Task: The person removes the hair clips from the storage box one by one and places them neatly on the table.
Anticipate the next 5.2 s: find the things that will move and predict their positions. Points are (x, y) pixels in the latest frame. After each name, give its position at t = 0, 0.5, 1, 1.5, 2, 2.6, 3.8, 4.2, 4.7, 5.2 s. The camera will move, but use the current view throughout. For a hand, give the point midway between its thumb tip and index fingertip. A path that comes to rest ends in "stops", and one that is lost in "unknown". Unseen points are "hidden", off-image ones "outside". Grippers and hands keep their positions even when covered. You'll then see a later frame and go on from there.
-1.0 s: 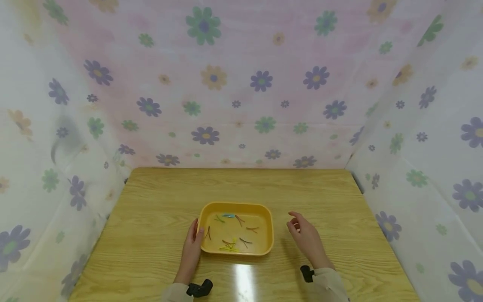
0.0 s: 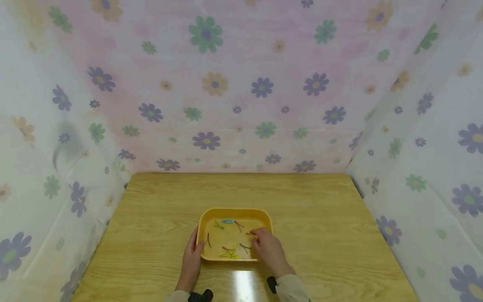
blue hair clip: (244, 247) (244, 247) (244, 247) (242, 245) (242, 244) (242, 235) (242, 229) (251, 224) (262, 223) (272, 223)
right hand: (256, 237) (250, 241) (246, 247) (247, 249) (249, 247) (246, 237) (250, 232) (257, 225) (270, 226) (282, 224)

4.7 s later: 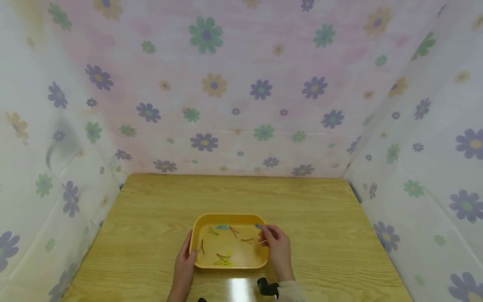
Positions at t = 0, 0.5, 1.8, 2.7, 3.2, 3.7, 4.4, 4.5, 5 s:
blue hair clip: (259, 226) (269, 226) (281, 231) stops
right hand: (267, 229) (279, 228) (291, 235) (293, 235) (293, 235) (295, 236) (282, 233) (281, 232) (277, 229)

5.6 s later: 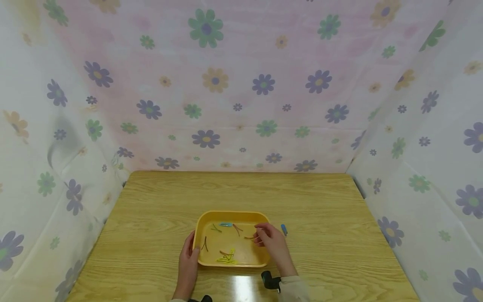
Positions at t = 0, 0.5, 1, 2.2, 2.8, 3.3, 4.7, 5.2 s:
yellow hair clip: (230, 253) (230, 253) (230, 253) (230, 254) (234, 246) (238, 240) (240, 236) (243, 232)
orange hair clip: (224, 253) (224, 253) (224, 253) (226, 253) (233, 245) (239, 239) (240, 234) (240, 230)
right hand: (261, 229) (250, 234) (239, 245) (235, 255) (242, 242) (240, 239) (242, 237) (242, 233)

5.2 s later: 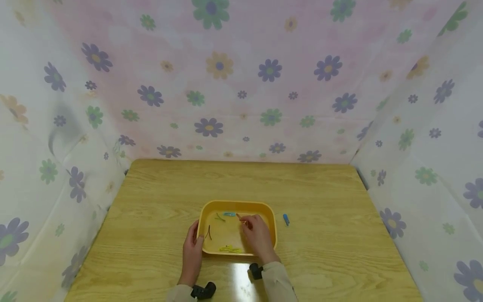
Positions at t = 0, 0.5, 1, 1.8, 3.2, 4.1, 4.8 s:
yellow hair clip: (245, 222) (245, 219) (246, 213) (247, 211) (247, 216) (262, 213) (276, 212)
orange hair clip: (243, 221) (242, 218) (241, 218) (242, 215) (229, 240) stops
right hand: (245, 223) (245, 221) (244, 220) (245, 219) (246, 215) (264, 213) (278, 212)

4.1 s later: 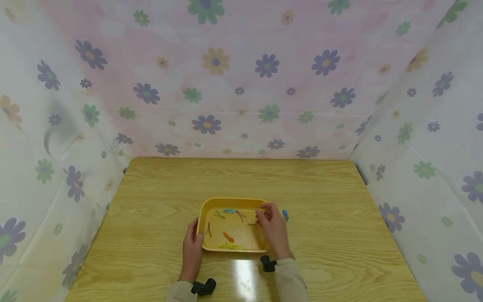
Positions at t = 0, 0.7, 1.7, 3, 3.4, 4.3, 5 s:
yellow hair clip: (260, 210) (274, 209) (287, 213) (293, 216) (292, 216) stops
right hand: (263, 210) (277, 209) (291, 217) (297, 222) stops

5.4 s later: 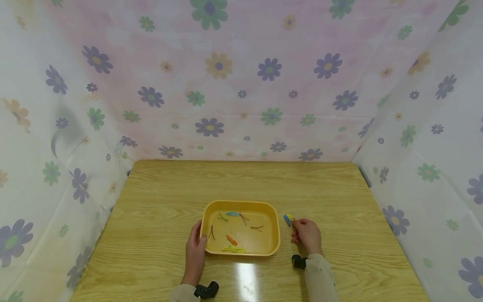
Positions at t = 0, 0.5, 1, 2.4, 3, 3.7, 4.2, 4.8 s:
right hand: (298, 224) (298, 227) (299, 229) (298, 223) (294, 219) (279, 219) (266, 222) (255, 223)

